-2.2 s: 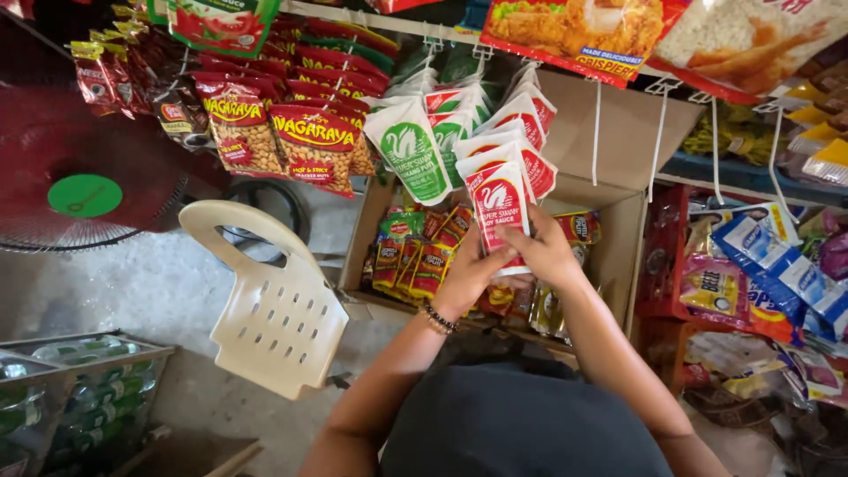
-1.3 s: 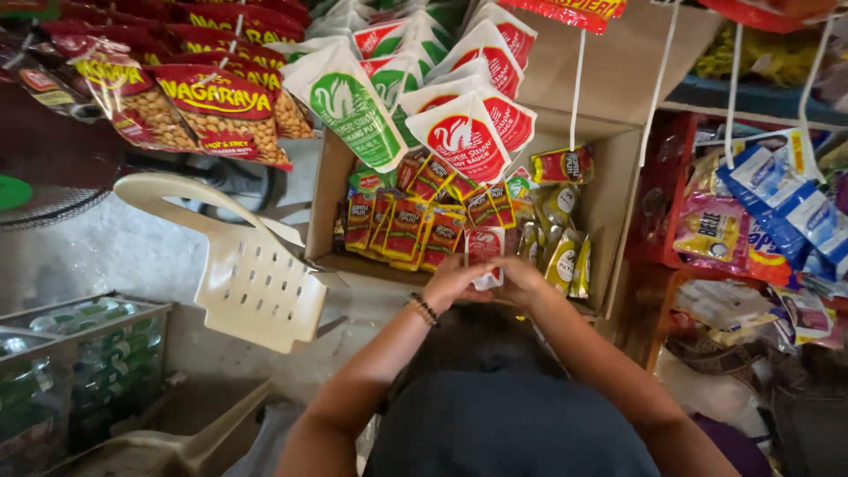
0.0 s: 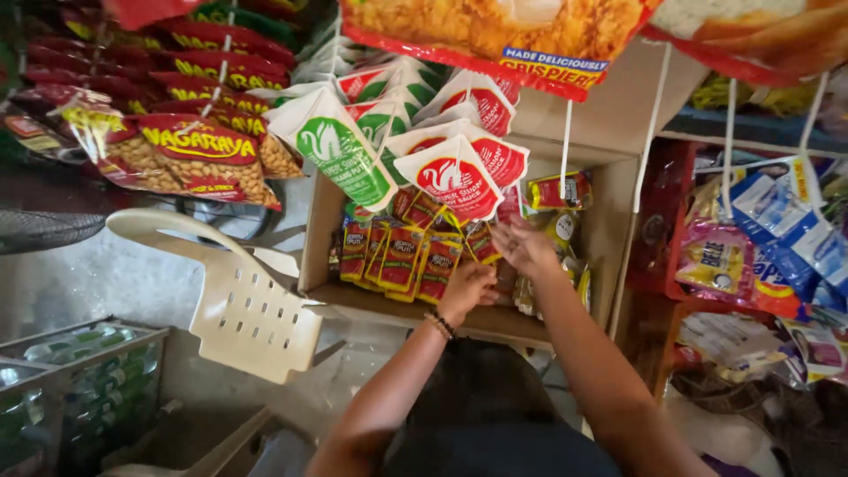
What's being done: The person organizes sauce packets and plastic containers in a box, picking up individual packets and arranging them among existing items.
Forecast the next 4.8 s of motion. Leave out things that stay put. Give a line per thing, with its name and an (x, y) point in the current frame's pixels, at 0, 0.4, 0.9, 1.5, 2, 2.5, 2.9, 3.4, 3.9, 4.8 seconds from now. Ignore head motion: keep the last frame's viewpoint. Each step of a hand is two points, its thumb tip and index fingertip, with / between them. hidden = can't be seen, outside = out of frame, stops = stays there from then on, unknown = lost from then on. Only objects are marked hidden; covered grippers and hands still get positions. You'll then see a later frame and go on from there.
red and white soy sauce pouch: (452, 179) (452, 179) (461, 188) (470, 203) (481, 230) (477, 280) (488, 289) (493, 227) (489, 213) (502, 225)
left hand: (493, 276)/(495, 272) (500, 247)/(494, 236) (446, 169)/(425, 128) (445, 169)/(432, 177) (444, 199)/(439, 206) (437, 251)/(438, 250) (462, 275)/(470, 271) (437, 318)/(443, 310) (449, 307)/(451, 303) (439, 192)/(427, 181)
right hand: (509, 225)/(508, 215) (509, 209)/(496, 199) (502, 222)/(493, 202) (513, 240)/(514, 244) (534, 263)/(519, 238) (510, 294)/(496, 289) (502, 294)/(501, 293) (491, 240)/(497, 230) (489, 233)/(492, 230) (512, 191)/(508, 186)

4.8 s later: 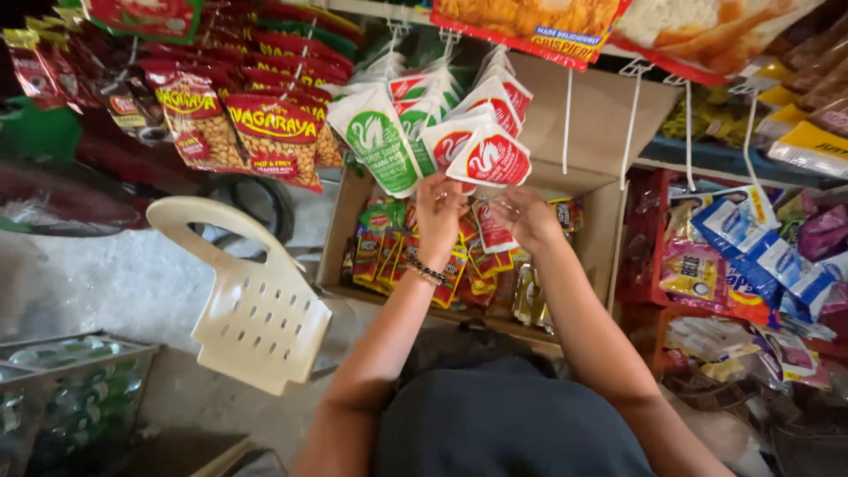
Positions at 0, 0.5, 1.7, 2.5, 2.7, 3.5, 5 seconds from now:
red and white soy sauce pouch: (490, 158) (489, 164) (490, 213) (491, 279) (497, 281) (501, 254) (486, 216)
red and white soy sauce pouch: (448, 144) (448, 144) (448, 144) (448, 144) (448, 144) (448, 144) (454, 163)
left hand: (457, 184)/(447, 177) (461, 157)/(468, 149) (446, 189)/(463, 183) (480, 265)/(474, 256) (489, 285)/(488, 278) (503, 282)/(507, 277) (464, 197)/(457, 179)
right hand: (512, 191)/(509, 188) (521, 199)/(511, 200) (518, 263)/(522, 240) (497, 301)/(494, 307) (501, 301)/(499, 300) (508, 280)/(505, 280) (481, 202)/(500, 162)

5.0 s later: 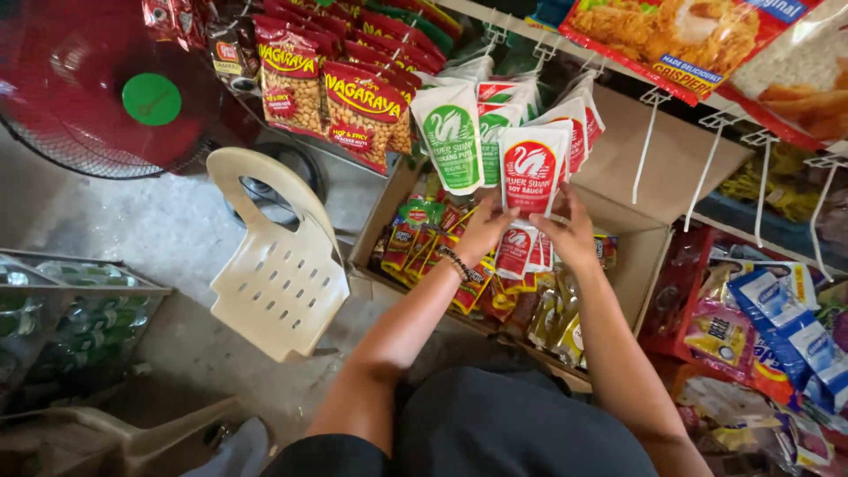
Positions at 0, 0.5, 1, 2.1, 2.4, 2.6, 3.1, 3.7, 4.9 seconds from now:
red and white soy sauce pouch: (531, 172) (528, 182) (538, 184) (535, 232) (527, 268) (523, 283) (519, 294) (520, 284) (518, 252)
red and white soy sauce pouch: hidden hidden (562, 136) (562, 136) (562, 136) (562, 136) (562, 136) (562, 136) (611, 141)
left hand: (517, 209)/(512, 191) (518, 216)/(528, 207) (525, 221)/(531, 209) (530, 280)/(526, 247) (522, 303)/(521, 281) (526, 308)/(531, 296) (513, 310)/(511, 304) (512, 300)/(519, 298) (530, 185)/(531, 173)
right hand: (533, 217)/(560, 183) (529, 216)/(528, 210) (529, 217)/(537, 210) (528, 279)/(538, 254) (525, 301)/(523, 300) (522, 311)/(520, 316) (515, 320)/(517, 302) (528, 306)/(526, 293) (556, 210)/(549, 192)

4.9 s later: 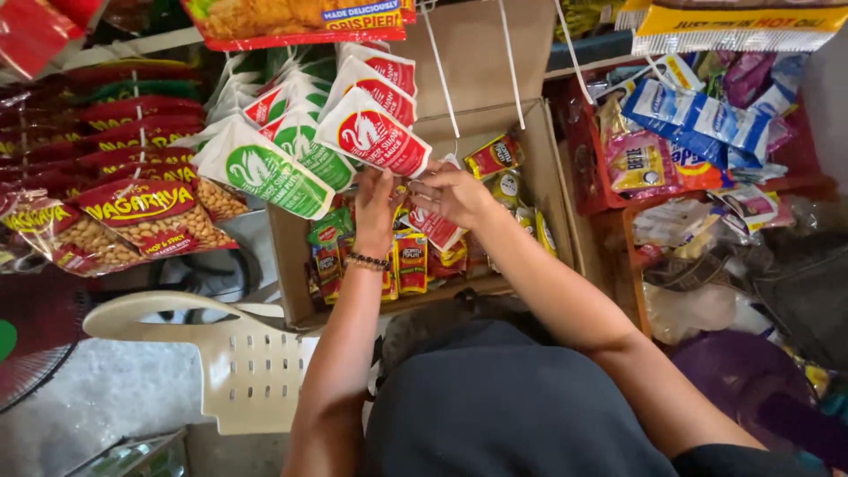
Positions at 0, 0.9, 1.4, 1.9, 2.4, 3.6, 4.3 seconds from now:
red and white soy sauce pouch: (374, 135) (352, 152) (332, 158) (280, 189) (242, 214) (404, 261) (418, 251)
left hand: (386, 173)/(385, 157) (385, 179)/(375, 154) (376, 184)/(366, 161) (372, 206)/(364, 182) (378, 235)/(362, 198) (443, 282)/(436, 261) (438, 277)/(430, 262)
right hand: (427, 177)/(413, 162) (418, 185)/(410, 185) (411, 186)/(401, 193) (407, 209)/(396, 211) (413, 239)/(402, 234) (453, 286)/(447, 288) (438, 280)/(436, 272)

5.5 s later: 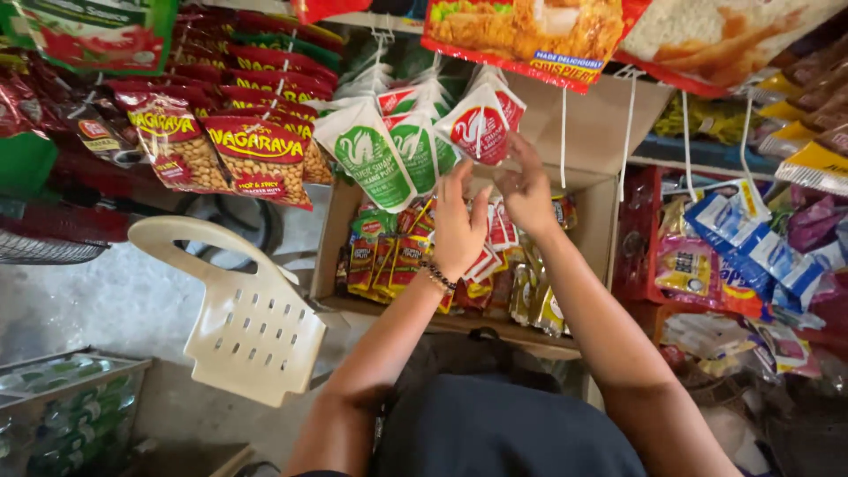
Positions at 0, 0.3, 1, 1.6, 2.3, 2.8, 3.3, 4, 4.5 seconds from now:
bunch of red and white soy sauce pouches: (477, 129) (473, 116) (475, 117) (463, 184) (448, 219) (448, 261) (456, 278) (445, 250) (443, 186)
left hand: (486, 191)/(468, 160) (481, 152)/(466, 115) (483, 150)/(483, 123) (462, 192)/(435, 165) (478, 232)/(479, 213) (481, 277)/(484, 256) (471, 297)/(476, 288) (457, 292)/(458, 287) (463, 253)/(468, 250)
right hand: (498, 175)/(510, 132) (493, 129)/(502, 83) (481, 124)/(475, 123) (476, 147)/(473, 151) (486, 151)/(475, 151) (483, 235)/(476, 213) (473, 299)/(470, 293) (466, 295)/(470, 279) (469, 258)/(468, 240)

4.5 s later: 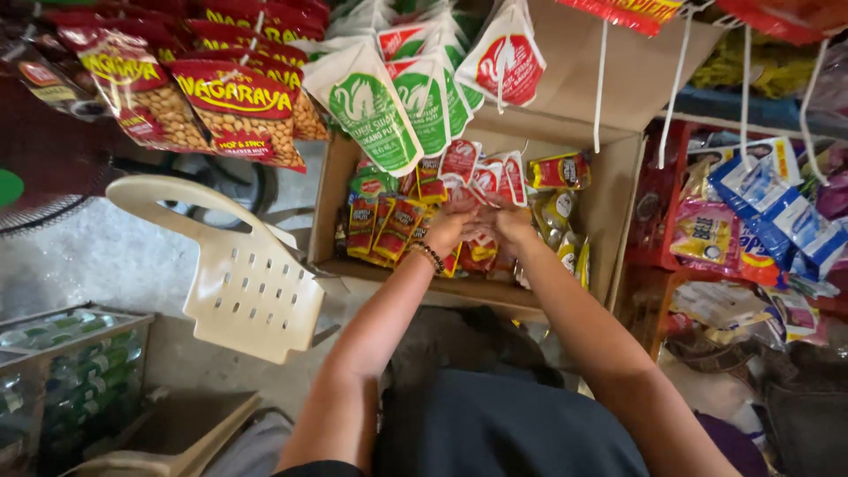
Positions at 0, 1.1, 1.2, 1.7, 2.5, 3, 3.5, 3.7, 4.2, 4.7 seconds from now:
bunch of red and white soy sauce pouches: (505, 64) (500, 20) (499, 19) (499, 39) (484, 112) (485, 148) (486, 200) (479, 216) (465, 225) (459, 201)
left hand: (476, 210)/(482, 206) (513, 77)/(512, 53) (513, 76)/(513, 55) (512, 76)/(501, 66) (491, 145)/(445, 97) (490, 188)/(495, 167) (494, 224)/(493, 190) (489, 230)/(489, 202) (474, 235)/(469, 215) (461, 224)/(465, 217)
right hand: (482, 215)/(481, 194) outside outside (521, 34)/(524, 7) (516, 71)/(538, 30) (522, 87)/(546, 47) (509, 170)/(515, 146) (489, 216)/(500, 190) (473, 239)/(474, 226) (474, 231)/(475, 214)

